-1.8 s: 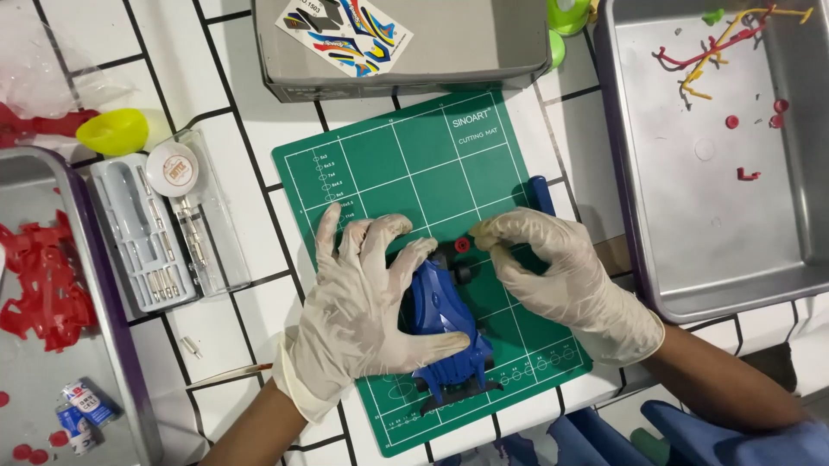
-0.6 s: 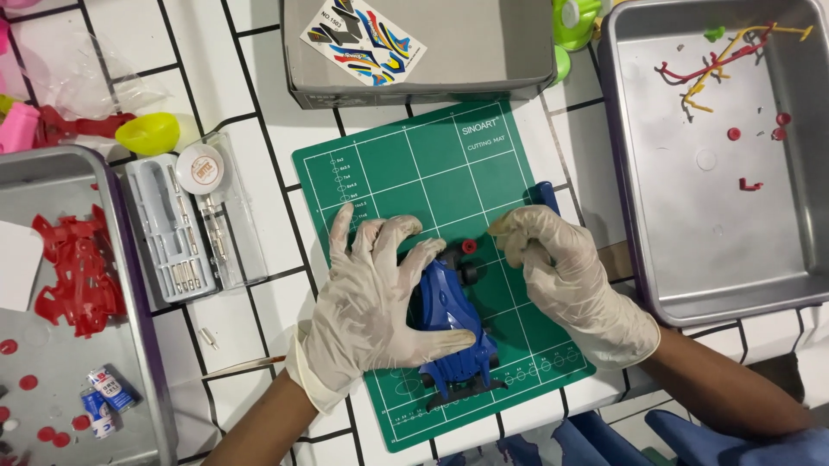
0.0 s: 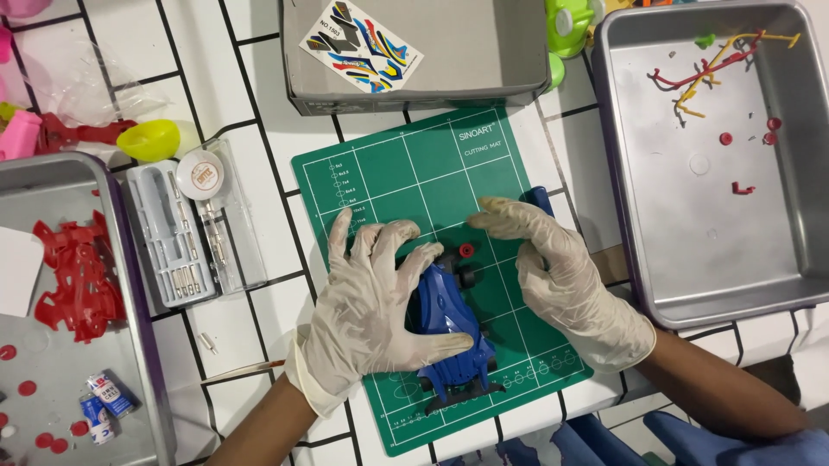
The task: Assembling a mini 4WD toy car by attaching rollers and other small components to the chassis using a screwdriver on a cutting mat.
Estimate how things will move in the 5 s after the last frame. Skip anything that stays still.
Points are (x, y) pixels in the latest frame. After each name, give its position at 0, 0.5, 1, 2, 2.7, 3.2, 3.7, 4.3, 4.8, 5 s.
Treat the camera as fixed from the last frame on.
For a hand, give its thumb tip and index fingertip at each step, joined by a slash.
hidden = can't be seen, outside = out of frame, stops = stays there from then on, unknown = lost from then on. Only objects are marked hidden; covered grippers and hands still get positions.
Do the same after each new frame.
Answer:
left hand: (471, 347)/(438, 243) (471, 345)/(440, 245) (457, 334)/(430, 229) (463, 335)/(432, 237) (465, 335)/(433, 241) (465, 336)/(431, 240) (467, 335)/(434, 243) (472, 345)/(434, 245) (455, 367)/(422, 274) (460, 378)/(438, 265)
right hand: (532, 253)/(491, 203) (533, 239)/(495, 226) (770, 158)/(760, 138) (788, 155)/(772, 134) (784, 143)/(787, 112) (752, 165)/(750, 119) (725, 170)/(730, 131) (722, 172)/(724, 134) (631, 229)/(624, 196) (536, 307)/(531, 277)

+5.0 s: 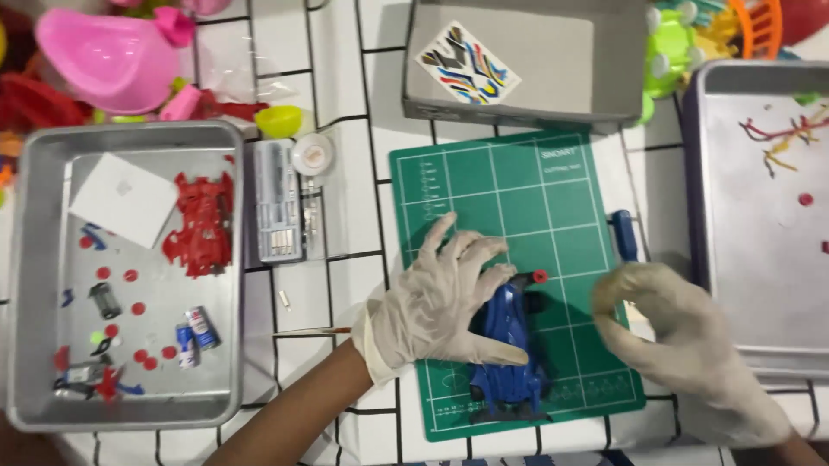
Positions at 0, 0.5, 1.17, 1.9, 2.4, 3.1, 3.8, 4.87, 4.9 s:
right hand: (602, 320)/(603, 288) (562, 279)/(569, 267) (555, 276)/(559, 266) (556, 275)/(556, 276) (560, 280)/(554, 276) (558, 278)/(556, 271) (556, 276)/(554, 270) (551, 273)/(546, 274) (550, 274)/(547, 274)

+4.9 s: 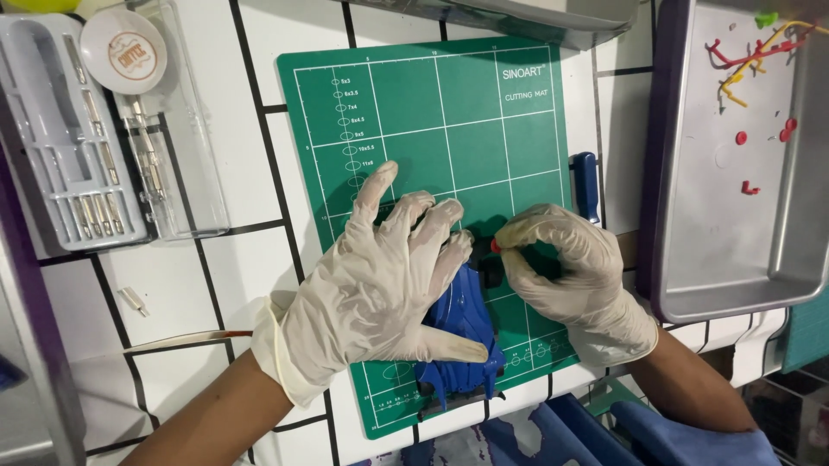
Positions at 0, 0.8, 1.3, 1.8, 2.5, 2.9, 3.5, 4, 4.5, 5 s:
right hand: (511, 236)/(511, 240) (515, 233)/(533, 215) (511, 233)/(519, 227) (511, 231)/(525, 215) (515, 233)/(524, 221) (517, 230)/(523, 216) (519, 244)/(542, 210) (520, 232)/(520, 216) (515, 229)/(514, 224) (519, 230)/(521, 217)

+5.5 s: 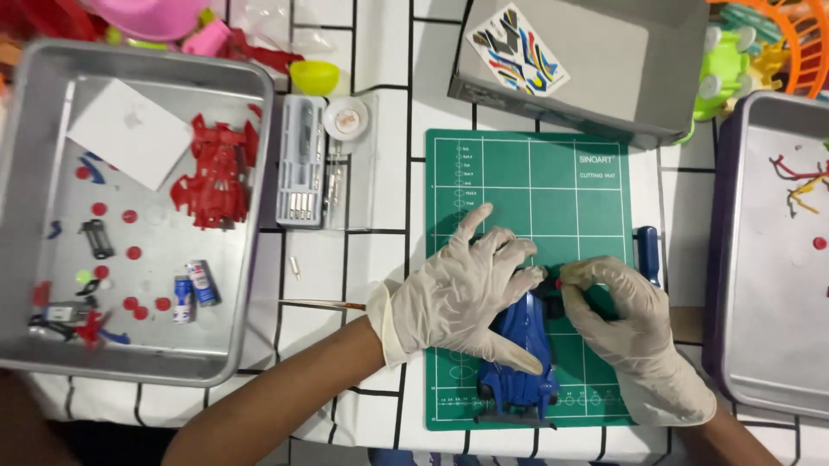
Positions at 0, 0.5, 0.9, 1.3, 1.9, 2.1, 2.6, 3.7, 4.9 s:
blue-handled screwdriver: (648, 256) (648, 256) (648, 256) (648, 256) (648, 256) (648, 256) (648, 256) (664, 255) (640, 272)
left hand: (530, 383)/(539, 265) (522, 367)/(534, 269) (529, 377)/(540, 274) (534, 382)/(545, 276) (537, 384)/(540, 274) (541, 386)/(542, 272) (540, 387)/(544, 277) (535, 394)/(552, 280) (533, 397)/(537, 295)
right hand: (574, 280)/(587, 258) (599, 292)/(598, 280) (587, 293)/(583, 278) (583, 287)/(578, 276) (578, 291)/(557, 281) (580, 287)/(566, 281) (574, 294)/(559, 288) (657, 269)/(672, 270) (639, 278)/(620, 268)

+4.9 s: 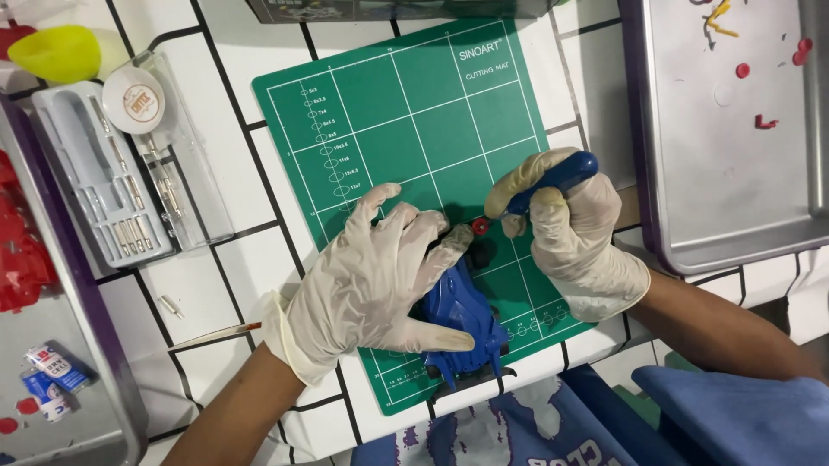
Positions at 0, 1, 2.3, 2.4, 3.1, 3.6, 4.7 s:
blue-handled screwdriver: (544, 185) (540, 205) (520, 214) (519, 218) (524, 225) (528, 218) (544, 205)
left hand: (471, 357)/(452, 238) (473, 355)/(427, 235) (474, 358)/(432, 263) (474, 356)/(435, 258) (478, 356)/(414, 278) (480, 356)/(423, 270) (481, 356)/(439, 229)
right hand: (543, 194)/(524, 183) (527, 214)/(523, 191) (531, 198)/(523, 187) (554, 219)/(533, 199) (546, 240)/(536, 209) (552, 223)/(532, 197) (531, 222)/(554, 179)

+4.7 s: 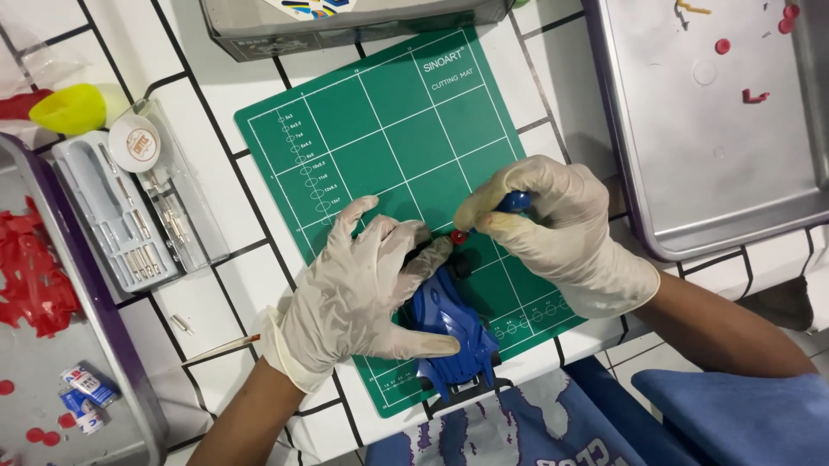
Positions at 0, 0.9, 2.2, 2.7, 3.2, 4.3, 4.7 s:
blue-handled screwdriver: (503, 207) (482, 217) (713, 128) stops
small red roller: (786, 25) (786, 25) hidden hidden hidden (488, 310) (486, 309)
left hand: (459, 357)/(415, 237) (455, 358)/(450, 243) (438, 301)/(409, 206) (409, 238)/(377, 199) (451, 391)/(463, 265) (455, 347)/(435, 236) (456, 345)/(437, 236)
right hand: (486, 224)/(497, 182) (491, 209)/(492, 188) (770, 46)/(760, 38) (788, 28)/(785, 9) unknown

